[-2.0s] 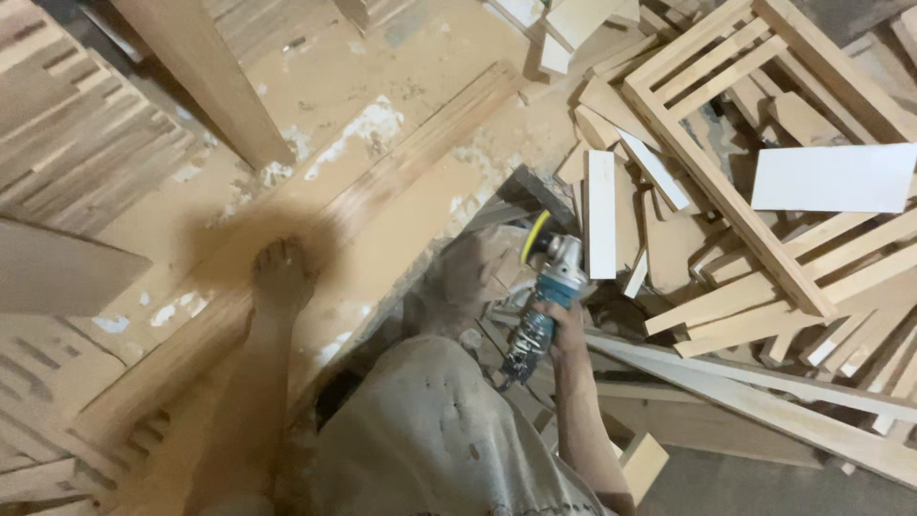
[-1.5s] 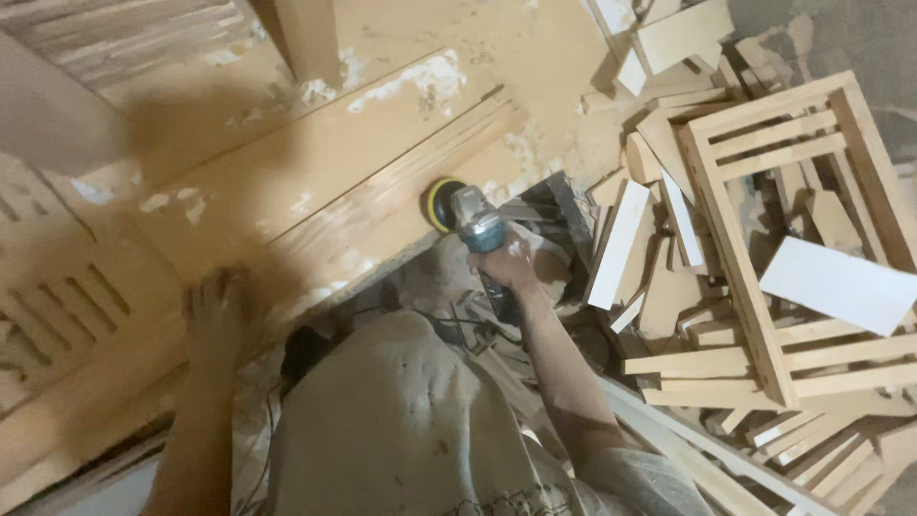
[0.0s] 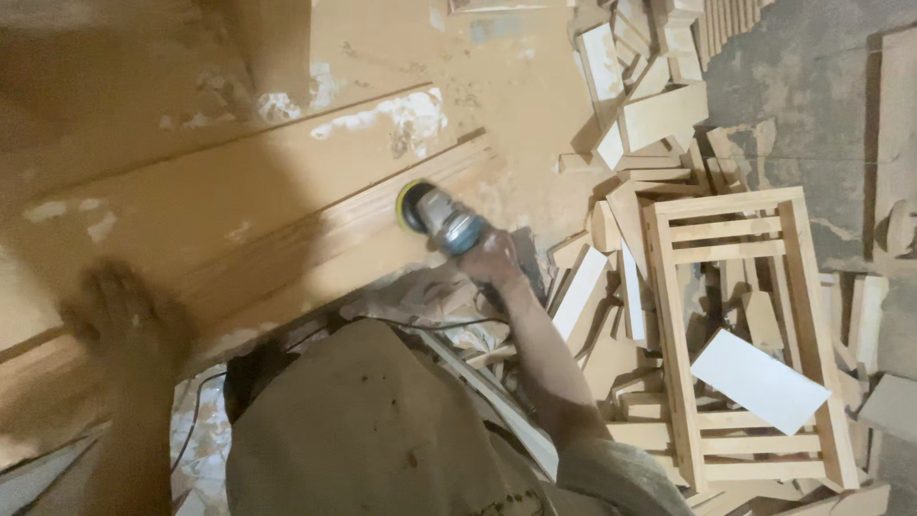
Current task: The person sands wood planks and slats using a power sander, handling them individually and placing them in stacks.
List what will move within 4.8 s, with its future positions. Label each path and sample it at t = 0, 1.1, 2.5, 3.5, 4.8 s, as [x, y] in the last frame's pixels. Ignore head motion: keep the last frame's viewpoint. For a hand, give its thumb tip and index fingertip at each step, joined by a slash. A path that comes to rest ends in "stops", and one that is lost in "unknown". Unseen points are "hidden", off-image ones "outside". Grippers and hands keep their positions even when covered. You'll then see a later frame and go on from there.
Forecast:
blue power sander with yellow disc: [451, 226] [358, 258] [199, 327] [447, 264] [519, 309]
long pale wooden plank: [186, 294] [154, 319] [77, 365] [82, 364] hidden
left hand: [155, 295]/[124, 264] [161, 294]/[129, 264] [78, 342]/[40, 315] outside unknown
right hand: [439, 249]/[448, 215] [351, 297]/[370, 237] [203, 362]/[227, 312] [417, 289]/[445, 271] [504, 318]/[512, 307]

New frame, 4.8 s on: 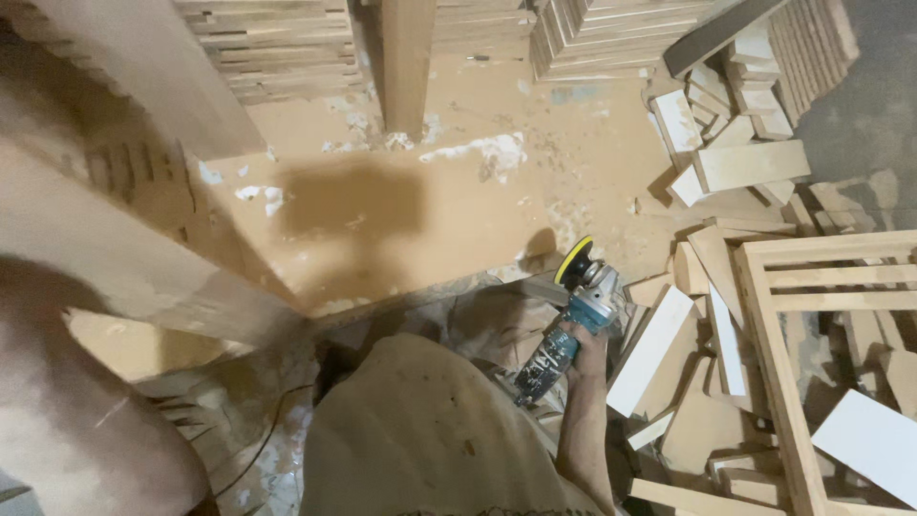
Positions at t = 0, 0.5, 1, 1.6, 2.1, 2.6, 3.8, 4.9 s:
blue power sander with yellow disc: [577, 318] [572, 318] [520, 289] [455, 267] [522, 235] [540, 211] [578, 217] [577, 326]
long pale wooden plank: hidden [200, 261] [263, 280] [271, 298] [285, 288] [286, 282] [296, 279] [293, 270]
right hand: [561, 324]/[571, 317] [550, 325]/[562, 316] [495, 307]/[517, 298] [438, 290]/[462, 265] [505, 260]/[527, 240] [517, 233]/[536, 214] [565, 238]/[572, 238] [565, 325]/[568, 321]

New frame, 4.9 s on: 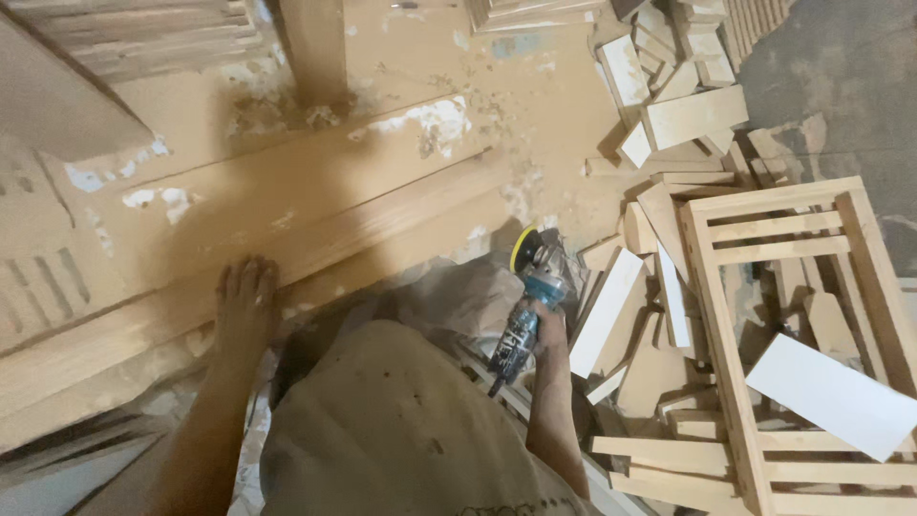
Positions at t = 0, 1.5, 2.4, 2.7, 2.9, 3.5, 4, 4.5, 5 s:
blue power sander with yellow disc: [534, 298] [522, 211] [415, 230] [471, 199] [358, 251] [381, 268] [485, 210] [545, 171] [569, 234]
long pale wooden plank: [215, 287] [243, 276] [232, 275] [232, 281] [223, 285] [223, 284] [235, 274] stops
left hand: [287, 284]/[273, 263] [275, 246]/[264, 224] [273, 248]/[261, 225] [280, 253]/[267, 222] [278, 245]/[264, 221] [278, 249]/[264, 228] [268, 247]/[261, 219] [271, 244]/[261, 217] [269, 250]/[254, 222]
right hand: [522, 299]/[525, 293] [502, 236]/[521, 219] [422, 251]/[414, 225] [459, 224]/[479, 196] [378, 275]/[377, 216] [389, 293]/[398, 270] [469, 227]/[487, 217] [518, 199]/[535, 193] [552, 248]/[557, 245]

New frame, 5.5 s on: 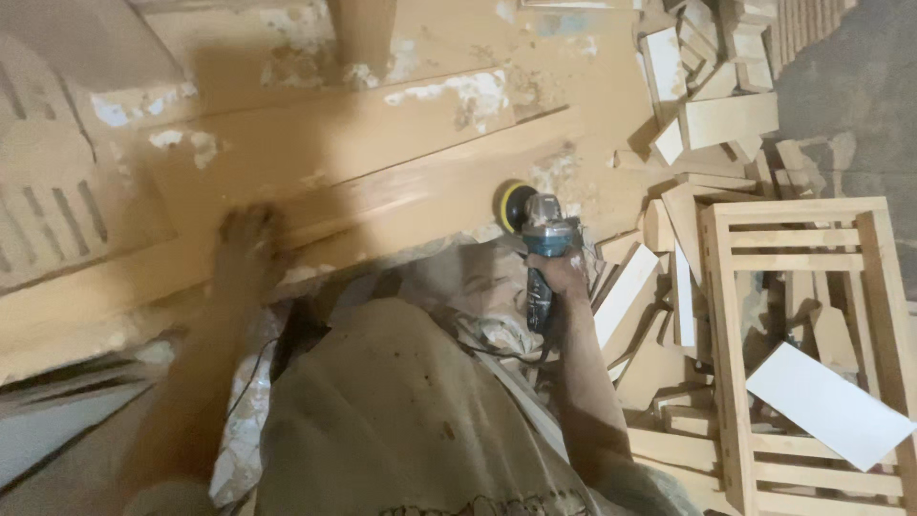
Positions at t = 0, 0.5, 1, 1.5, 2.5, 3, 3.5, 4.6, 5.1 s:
blue power sander with yellow disc: [546, 241] [447, 212] [456, 198] [316, 229] [414, 222] [475, 207] [522, 264] [566, 277] [566, 268]
long pale wooden plank: [258, 236] [233, 246] [235, 251] [219, 248] [207, 250] [223, 247] [299, 213] outside [231, 244]
left hand: [303, 247]/[278, 215] [154, 279]/[119, 249] [151, 264]/[133, 243] [145, 257]/[119, 232] [139, 254]/[108, 234] [139, 258]/[118, 237] [319, 208]/[295, 169] outside [250, 254]/[238, 256]
right hand: [520, 258]/[544, 248] [409, 248]/[451, 214] [439, 224]/[465, 221] [319, 266]/[342, 227] [385, 263]/[420, 242] [436, 234]/[478, 226] [510, 269]/[512, 265] [557, 279]/[562, 267] [544, 279]/[552, 268]

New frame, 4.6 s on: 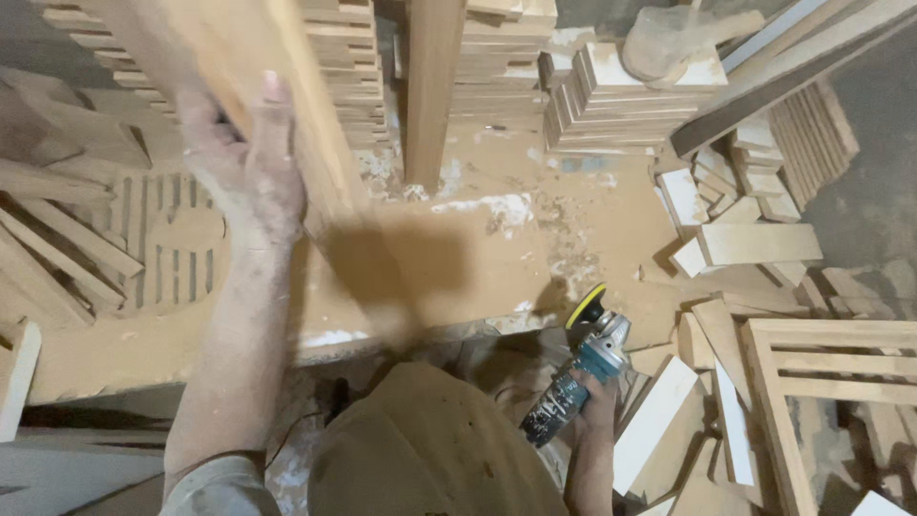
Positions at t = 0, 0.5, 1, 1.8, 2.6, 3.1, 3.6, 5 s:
blue power sander with yellow disc: [585, 373] [582, 362] [538, 333] [490, 278] [561, 287] [518, 293] [553, 279] [532, 259]
long pale wooden plank: [251, 86] [294, 306] [298, 326] [288, 343] [293, 336] [295, 336] [290, 335] [287, 333]
left hand: [281, 84]/[249, 82] [309, 311]/[300, 315] [329, 331]/[322, 348] [319, 291]/[304, 270] stops
right hand: [575, 373]/[581, 363] [559, 369]/[570, 361] [515, 350]/[535, 339] [473, 300]/[495, 281] [540, 296]/[563, 292] [502, 303]/[525, 283] [522, 292]/[553, 285] [508, 281]/[528, 273]

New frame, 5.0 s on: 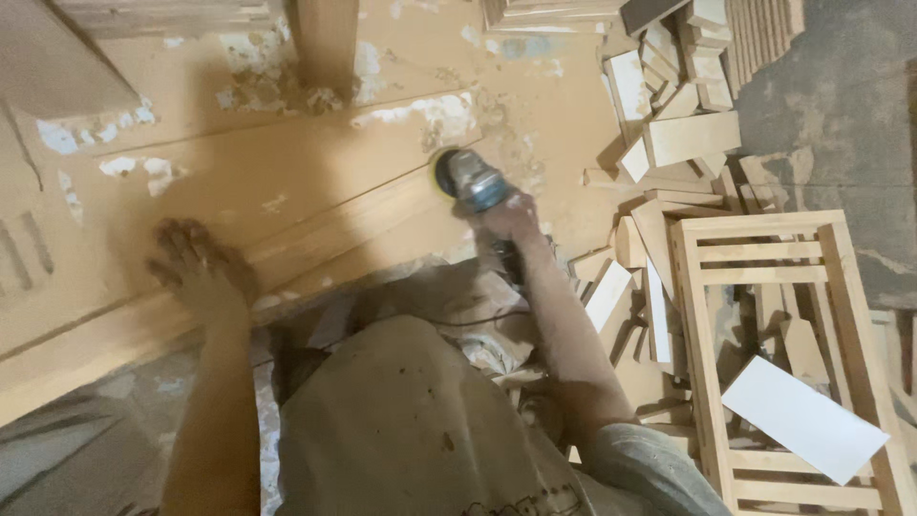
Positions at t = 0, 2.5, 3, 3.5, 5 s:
blue power sander with yellow disc: [480, 188] hidden hidden [569, 313] [464, 270]
long pale wooden plank: [186, 301] hidden outside hidden hidden
long wooden plank with a knot: [327, 49] [327, 49] outside outside [237, 253]

